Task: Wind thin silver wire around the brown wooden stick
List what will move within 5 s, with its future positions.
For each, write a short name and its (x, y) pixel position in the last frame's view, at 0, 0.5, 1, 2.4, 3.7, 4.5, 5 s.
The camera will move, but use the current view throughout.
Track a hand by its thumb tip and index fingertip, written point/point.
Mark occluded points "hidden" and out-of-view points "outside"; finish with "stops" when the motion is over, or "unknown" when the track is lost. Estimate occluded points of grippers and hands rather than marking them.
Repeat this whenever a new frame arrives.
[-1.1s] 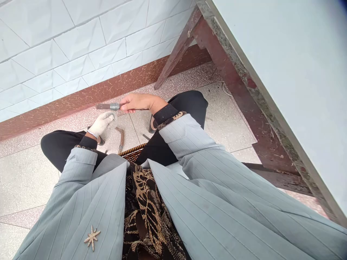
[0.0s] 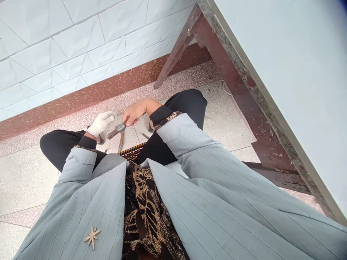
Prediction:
brown wooden stick: (129, 122) (130, 101) (134, 122) (126, 122) (129, 88) (119, 106) (129, 104)
right hand: (128, 127)/(131, 128) (124, 103)/(125, 105) (130, 129)/(133, 130) (126, 127)/(131, 125) (121, 88)/(124, 94) (118, 112)/(119, 115) (124, 109)/(126, 110)

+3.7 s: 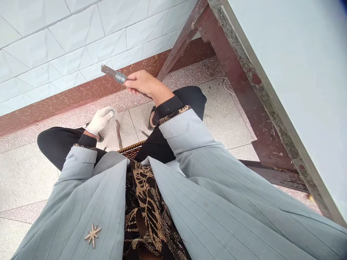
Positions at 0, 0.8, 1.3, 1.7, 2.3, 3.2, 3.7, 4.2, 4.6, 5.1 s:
brown wooden stick: (129, 84) (119, 103) (129, 101) (120, 101) (128, 91) (124, 76) (127, 119) (119, 103) (130, 93) (124, 114)
small bent twig: hidden (117, 134) (116, 133) (116, 133) (115, 124) (116, 125) (118, 125) (120, 126) (117, 129) (117, 129)
right hand: (121, 84)/(124, 90) (117, 109)/(119, 112) (124, 106)/(126, 107) (116, 108)/(120, 108) (123, 94)/(125, 96) (120, 78)/(121, 83) (126, 125)/(129, 125) (116, 108)/(120, 110) (125, 95)/(125, 96) (123, 120)/(125, 119)

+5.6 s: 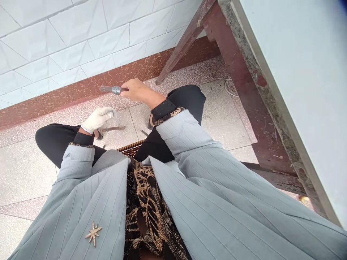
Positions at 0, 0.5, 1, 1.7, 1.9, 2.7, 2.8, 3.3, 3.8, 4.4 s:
brown wooden stick: (127, 92) (127, 113) (127, 92) (124, 108) (125, 85) (124, 98) (125, 83) (135, 99) (124, 99) (130, 86)
coil of thin silver wire: (111, 114) (111, 113) (112, 113) (109, 111) (109, 109) (109, 108) (110, 111) (113, 114) (109, 113) (104, 110)
small bent twig: (111, 129) (112, 128) (123, 123) (106, 135) (110, 128) (111, 131) (104, 132) (110, 132) (113, 129) (116, 124)
right hand: (122, 94)/(123, 96) (125, 119)/(129, 120) (122, 95)/(124, 98) (124, 114)/(127, 115) (121, 91)/(125, 93) (122, 104)/(125, 106) (121, 85)/(126, 90) (129, 106)/(132, 105) (123, 104)/(125, 107) (124, 90)/(128, 92)

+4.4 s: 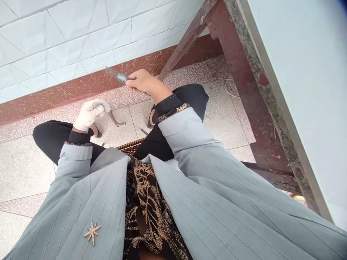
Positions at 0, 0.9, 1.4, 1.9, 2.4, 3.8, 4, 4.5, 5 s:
brown wooden stick: (131, 83) (128, 87) (125, 102) (129, 90) (126, 93) (135, 94) (139, 105) (129, 81) (137, 108)
coil of thin silver wire: (104, 108) (111, 112) (106, 108) (110, 111) (110, 108) (116, 116) stops
small bent twig: (115, 122) (119, 122) (119, 122) (119, 122) (119, 122) (120, 129) (121, 128) (122, 128) (116, 127)
left hand: (107, 106)/(107, 110) (115, 112)/(115, 115) (112, 108)/(111, 111) (113, 112)/(113, 115) (113, 109)/(114, 111) (119, 118)/(118, 121) (118, 116)/(117, 119) (119, 110)/(116, 115) (117, 114)/(116, 117)
right hand: (124, 88)/(128, 89) (122, 91)/(123, 93) (123, 108)/(125, 110) (124, 93)/(125, 95) (122, 101)/(125, 104) (128, 99)/(129, 100) (133, 114)/(137, 115) (126, 84)/(129, 88) (131, 117)/(135, 118)

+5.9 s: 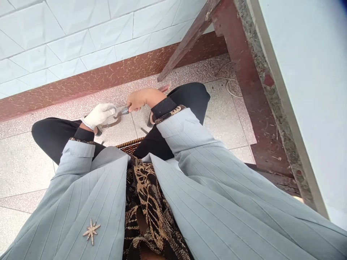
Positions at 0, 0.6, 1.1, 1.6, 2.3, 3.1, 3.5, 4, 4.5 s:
brown wooden stick: (136, 105) (131, 78) (138, 106) (126, 83) (133, 110) (135, 93) (128, 100) (134, 85) (106, 35)
coil of thin silver wire: (112, 111) (113, 111) (111, 111) (115, 111) (107, 104) (111, 108) (106, 104) (108, 103) (96, 78)
small bent twig: (114, 123) (114, 126) (115, 128) (117, 125) (121, 130) stops
left hand: (115, 110)/(114, 114) (118, 111)/(117, 116) (115, 111)/(115, 114) (119, 110)/(117, 114) (109, 104)/(110, 108) (116, 108)/(116, 112) (111, 101)/(110, 106) (111, 104)/(111, 109) (102, 73)/(106, 85)
right hand: (130, 111)/(134, 111) (126, 81)/(128, 85) (132, 114)/(136, 114) (124, 88)/(127, 92) (130, 116)/(134, 117) (129, 97)/(131, 99) (125, 106)/(129, 108) (127, 91)/(129, 93) (103, 42)/(109, 51)

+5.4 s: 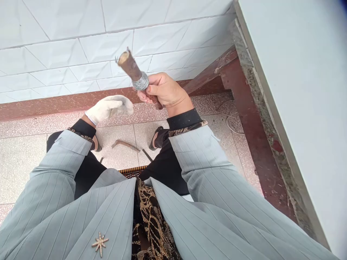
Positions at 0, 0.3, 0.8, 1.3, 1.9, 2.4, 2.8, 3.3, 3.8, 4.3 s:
brown wooden stick: (142, 83) (147, 64) (150, 61) (136, 89) (132, 96) (133, 94) (132, 94) (131, 96) (133, 94) (134, 94)
coil of thin silver wire: (125, 107) (127, 111) (123, 108) (111, 100) (112, 100) (110, 99) (111, 97) (114, 99) (108, 96) (105, 95)
small bent twig: (125, 144) (126, 137) (123, 133) stops
left hand: (126, 102)/(129, 107) (126, 117)/(134, 111) (128, 109)/(129, 107) (111, 87)/(112, 100) (119, 93)/(117, 97) (115, 96)/(115, 100) (116, 100)/(115, 98) (118, 102)/(119, 100) (111, 95)/(113, 96) (106, 85)/(103, 91)
right hand: (136, 83)/(136, 94) (139, 71)/(135, 80) (144, 59)/(139, 73) (122, 94)/(131, 90) (118, 102)/(122, 96) (123, 100)/(127, 100) (121, 99)/(125, 98) (121, 99)/(124, 99) (122, 98)/(125, 98) (124, 95)/(127, 95)

